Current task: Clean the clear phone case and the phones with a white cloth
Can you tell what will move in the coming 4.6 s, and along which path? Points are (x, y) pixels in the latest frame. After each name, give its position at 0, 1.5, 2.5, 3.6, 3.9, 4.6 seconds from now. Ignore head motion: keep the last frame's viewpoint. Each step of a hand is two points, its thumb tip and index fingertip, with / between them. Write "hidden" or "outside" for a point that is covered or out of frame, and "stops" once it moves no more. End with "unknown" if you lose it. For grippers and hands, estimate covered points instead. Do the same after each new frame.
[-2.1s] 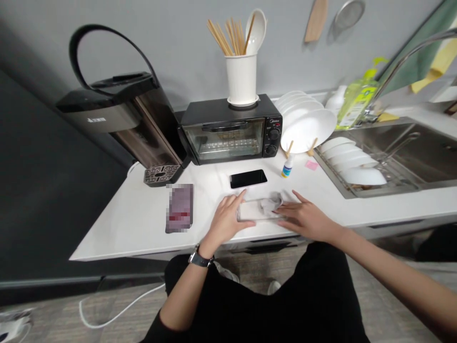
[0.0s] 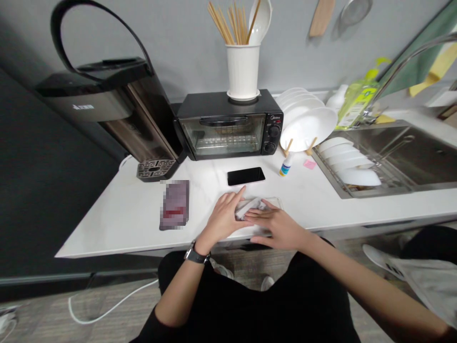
white cleaning cloth: (251, 209) (270, 201) (250, 201) (246, 212) (270, 197) (310, 191)
left hand: (254, 222)/(247, 185) (253, 220)/(244, 185) (253, 223)/(247, 188) (252, 222)/(246, 187) (251, 219)/(243, 185) (245, 205)/(243, 201)
right hand: (253, 243)/(244, 220) (273, 220)/(263, 205) (248, 227)/(237, 211) (249, 240)/(237, 218) (271, 216)/(263, 203) (338, 185)/(327, 190)

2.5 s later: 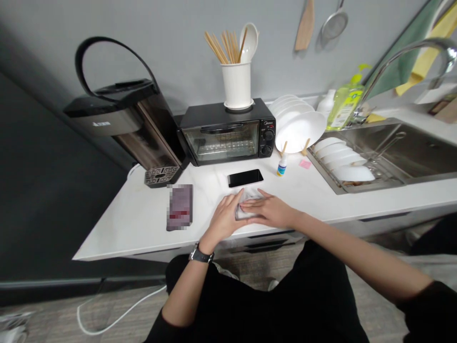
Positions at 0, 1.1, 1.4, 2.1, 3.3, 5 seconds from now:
white cleaning cloth: (248, 201) (245, 211) (267, 196) (302, 188) (243, 212) (236, 207)
left hand: (253, 221)/(245, 189) (252, 221)/(245, 188) (251, 218)/(242, 187) (244, 205)/(242, 201) (237, 216)/(244, 220) (236, 210)/(241, 212)
right hand: (247, 225)/(237, 211) (249, 237)/(237, 217) (269, 214)/(261, 203) (326, 180)/(318, 186) (232, 239)/(233, 206) (228, 240)/(229, 206)

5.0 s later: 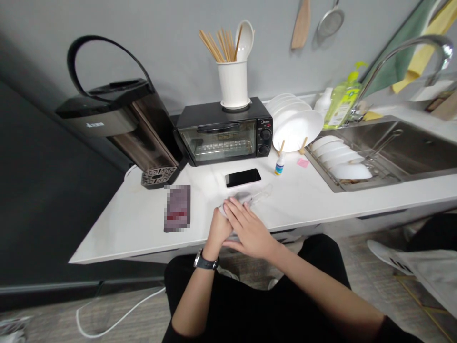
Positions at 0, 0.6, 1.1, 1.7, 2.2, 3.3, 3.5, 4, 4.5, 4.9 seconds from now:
white cleaning cloth: (234, 207) (239, 209) (236, 208) (238, 209) (239, 209) (242, 208) (271, 189) (269, 191) (266, 191) (246, 204)
left hand: (235, 210)/(240, 211) (235, 212)/(238, 219) (236, 211)/(238, 217) (234, 210)/(242, 207) (236, 211)/(239, 219) (236, 211)/(241, 216) (242, 207)/(248, 206) (242, 209)/(248, 209) (242, 208)/(247, 208) (238, 209)/(242, 215)
right hand: (226, 239)/(227, 205) (230, 240)/(229, 205) (227, 234)/(230, 201) (229, 241)/(230, 205) (230, 235)/(233, 202) (236, 233)/(236, 201) (255, 207)/(264, 180) (253, 207)/(262, 181) (252, 209)/(259, 181) (239, 225)/(242, 194)

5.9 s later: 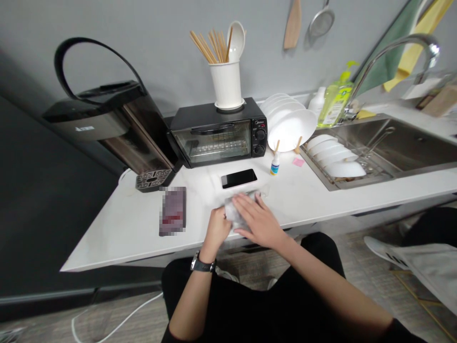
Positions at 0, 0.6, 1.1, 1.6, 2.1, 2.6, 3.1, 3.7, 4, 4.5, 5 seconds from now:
clear phone case: (247, 200) (246, 201) (244, 202) (248, 186) (245, 189) (247, 201) (249, 202) (247, 202) (248, 201) (249, 195) (246, 194)
white cleaning cloth: (237, 209) (255, 196) (253, 200) (252, 197) (250, 195) (254, 198) (256, 202) (255, 198) (256, 197) (263, 196) (260, 194)
left hand: (233, 212)/(238, 217) (236, 209)/(241, 211) (237, 207)/(238, 204) (241, 200)/(243, 190) (234, 198)/(236, 191) (236, 200)/(237, 196) (235, 199)/(237, 197) (235, 199)/(237, 197) (236, 199)/(238, 197) (241, 202)/(240, 205) (241, 201)/(241, 208)
right hand: (236, 230)/(235, 199) (248, 210)/(247, 186) (258, 203)/(243, 195) (259, 189)/(255, 195) (260, 186)/(262, 194) (260, 188)/(266, 198) (263, 192)/(261, 195) (262, 192)/(260, 196) (262, 192)/(260, 196) (267, 184)/(266, 192) (264, 186)/(265, 194)

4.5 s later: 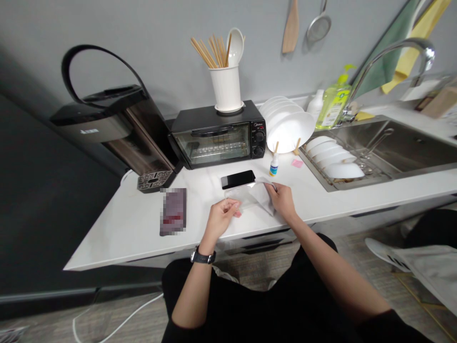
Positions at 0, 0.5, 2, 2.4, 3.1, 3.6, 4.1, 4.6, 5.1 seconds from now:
right hand: (266, 185)/(264, 193) (262, 187)/(264, 195) (262, 187)/(266, 198) (260, 187)/(263, 179) (260, 188)/(267, 199) (262, 186)/(269, 198) (260, 188)/(264, 195) (262, 186)/(267, 193) (262, 187)/(269, 197)

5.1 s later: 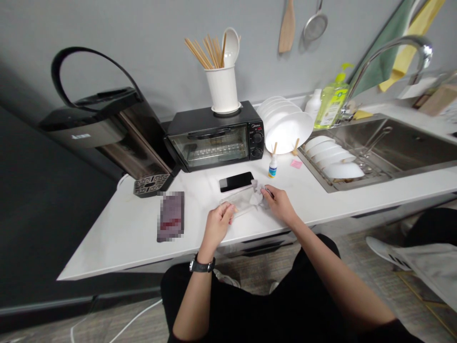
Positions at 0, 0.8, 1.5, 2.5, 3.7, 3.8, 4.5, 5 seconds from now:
clear phone case: (241, 200) (243, 202) (242, 200) (245, 201) (238, 208) (245, 203) (250, 201) (251, 201)
white cleaning cloth: (257, 195) (260, 197) (259, 195) (262, 199) (243, 207) (254, 197) (219, 216) (222, 216)
right hand: (261, 190)/(269, 200) (262, 189)/(270, 200) (263, 190)/(270, 201) (265, 191)/(268, 201) (241, 201)/(242, 203) (252, 191)/(251, 195) (222, 216)/(221, 208) (226, 215)/(223, 209)

